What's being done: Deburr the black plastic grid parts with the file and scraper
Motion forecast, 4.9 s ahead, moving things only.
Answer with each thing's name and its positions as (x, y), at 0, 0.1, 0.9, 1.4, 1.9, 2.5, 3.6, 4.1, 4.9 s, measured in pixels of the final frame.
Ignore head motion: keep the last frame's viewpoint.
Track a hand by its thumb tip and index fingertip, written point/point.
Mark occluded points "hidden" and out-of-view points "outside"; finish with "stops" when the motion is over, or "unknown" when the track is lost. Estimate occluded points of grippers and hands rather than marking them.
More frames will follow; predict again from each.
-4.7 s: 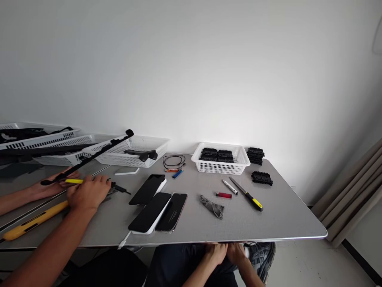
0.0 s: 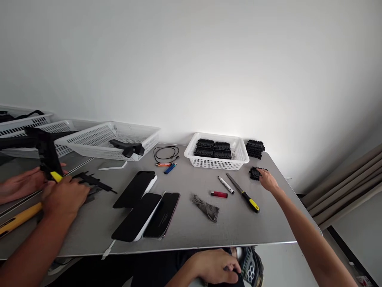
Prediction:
black plastic grid part: (257, 172) (258, 172) (230, 165) (213, 168) (216, 168) (222, 170) (226, 174) (223, 173) (226, 174)
red lighter: (219, 194) (219, 194) (219, 194) (218, 194) (220, 184) (219, 184) (223, 184) (230, 179) (224, 185)
right hand: (261, 177)/(256, 170) (261, 178)/(256, 173) (229, 177)/(223, 173) (215, 195)/(216, 193) (217, 189)/(216, 191) (218, 176)/(218, 185) (222, 178)/(223, 183) (231, 174)/(231, 180) (223, 179)/(224, 184)

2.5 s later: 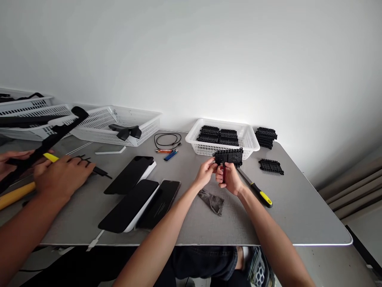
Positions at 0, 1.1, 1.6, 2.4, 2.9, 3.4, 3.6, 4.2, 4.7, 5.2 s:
red lighter: (224, 173) (228, 174) (237, 168) (230, 175) (237, 167) (239, 166) (240, 165) (238, 166) (230, 172) (231, 175)
left hand: (219, 164)/(221, 162) (220, 167)/(224, 165) (219, 165)/(222, 159) (220, 167)/(225, 162) (218, 164)/(220, 158) (224, 171)/(220, 159) (226, 175)/(222, 160) (220, 163)/(221, 159) (221, 165)/(221, 162) (223, 170)/(226, 166)
right hand: (223, 164)/(223, 174) (228, 165)/(229, 172) (238, 162)/(238, 169) (229, 167)/(230, 172) (229, 163)/(234, 170) unknown

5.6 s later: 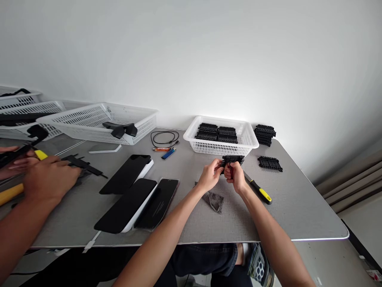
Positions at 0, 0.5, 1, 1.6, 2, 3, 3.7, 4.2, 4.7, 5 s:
black plastic grid part: (232, 160) (231, 161) (229, 161) (222, 157) (220, 156) (223, 157) (231, 161) (231, 162) (225, 160) (225, 160)
red lighter: (232, 172) (233, 171) (236, 167) (232, 167) (238, 164) (239, 165) (225, 176) (228, 175) (238, 169) (238, 169)
left hand: (222, 168)/(226, 164) (223, 168)/(225, 164) (223, 167)/(224, 164) (218, 162)/(217, 159) (214, 161)/(207, 154) (216, 161)/(211, 159) (220, 165)/(220, 162) (219, 165)/(219, 162) (216, 162)/(213, 159) (216, 162)/(213, 159)
right hand: (230, 165)/(231, 171) (232, 164)/(232, 170) (238, 161)/(236, 168) (231, 160)/(232, 167) (227, 162)/(232, 161) (241, 159)/(238, 166) (223, 169)/(223, 175) (227, 166)/(227, 172) (239, 161)/(239, 167) (239, 161)/(239, 167)

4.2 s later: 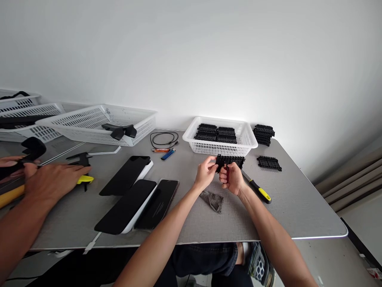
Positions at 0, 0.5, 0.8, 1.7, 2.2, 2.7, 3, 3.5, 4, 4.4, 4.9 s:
black plastic grid part: (230, 162) (225, 160) (225, 160) (218, 155) (223, 159) (221, 160) (225, 159) (228, 161) (227, 161) (228, 161) (212, 156)
red lighter: (228, 175) (238, 169) (238, 169) (241, 162) (237, 164) (234, 166) (227, 171) (230, 172) stops
left hand: (218, 166)/(218, 162) (215, 162)/(212, 160) (215, 162)/(213, 160) (212, 162)/(207, 158) (217, 159)/(216, 156) (215, 159)/(215, 159) (217, 163)/(219, 163) (220, 166)/(223, 164) (220, 166)/(222, 163) (220, 166)/(223, 163) (206, 158)/(205, 156)
right hand: (227, 166)/(226, 172) (238, 161)/(238, 167) (239, 161)/(238, 167) (230, 159)/(236, 164) (229, 164)/(229, 167) (233, 162)/(232, 169) (227, 165)/(227, 172) (230, 165)/(229, 171) (234, 164)/(233, 169) (229, 165)/(229, 170) (230, 160)/(233, 168)

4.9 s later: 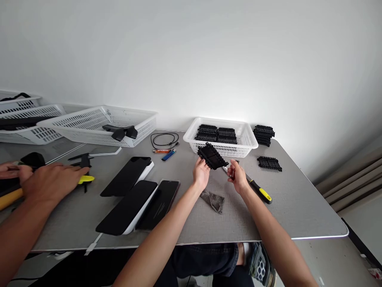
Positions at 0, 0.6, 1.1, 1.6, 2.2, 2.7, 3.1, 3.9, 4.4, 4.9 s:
black plastic grid part: (213, 156) (220, 160) (227, 158) (223, 154) (232, 158) (226, 156) (225, 156) (221, 155) stops
red lighter: (233, 172) (245, 164) (247, 164) (233, 170) (228, 176) (230, 173) (234, 173) (242, 164) stops
left hand: (207, 158)/(206, 157) (205, 156)/(213, 156) (220, 163)/(217, 157) (216, 162)/(215, 155) (221, 167)/(223, 161) (217, 162)/(216, 158) (216, 162)/(215, 157) (214, 160)/(212, 154) (213, 162)/(211, 154) (212, 161)/(209, 159)
right hand: (231, 160)/(233, 169) (232, 162)/(241, 167) (238, 161)/(243, 165) (231, 162)/(231, 170) (226, 169)/(227, 174) (229, 164)/(228, 172) (232, 164)/(233, 171) (232, 161)/(235, 160) stops

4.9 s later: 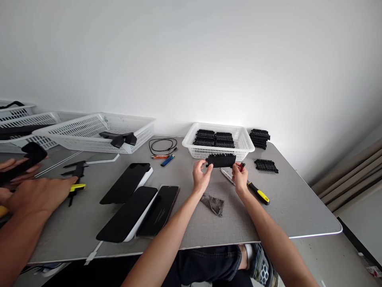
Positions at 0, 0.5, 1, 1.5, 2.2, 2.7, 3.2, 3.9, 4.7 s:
black plastic grid part: (221, 161) (222, 165) (223, 165) (223, 166) (223, 167) (222, 168) (209, 159) (203, 156) (215, 160)
red lighter: (242, 167) (243, 166) (244, 167) (244, 167) (243, 169) (243, 168) (231, 174) (215, 182) (218, 184)
left hand: (211, 165)/(208, 163) (208, 165)/(211, 158) (213, 164)/(209, 156) (214, 165)/(210, 157) (213, 165)/(210, 157) (214, 165)/(210, 158) (202, 165)/(197, 162) (198, 164)/(192, 164) (208, 162)/(202, 159)
right hand: (233, 164)/(234, 166) (235, 163)/(233, 163) (236, 164)/(235, 163) (236, 164)/(241, 168) stops

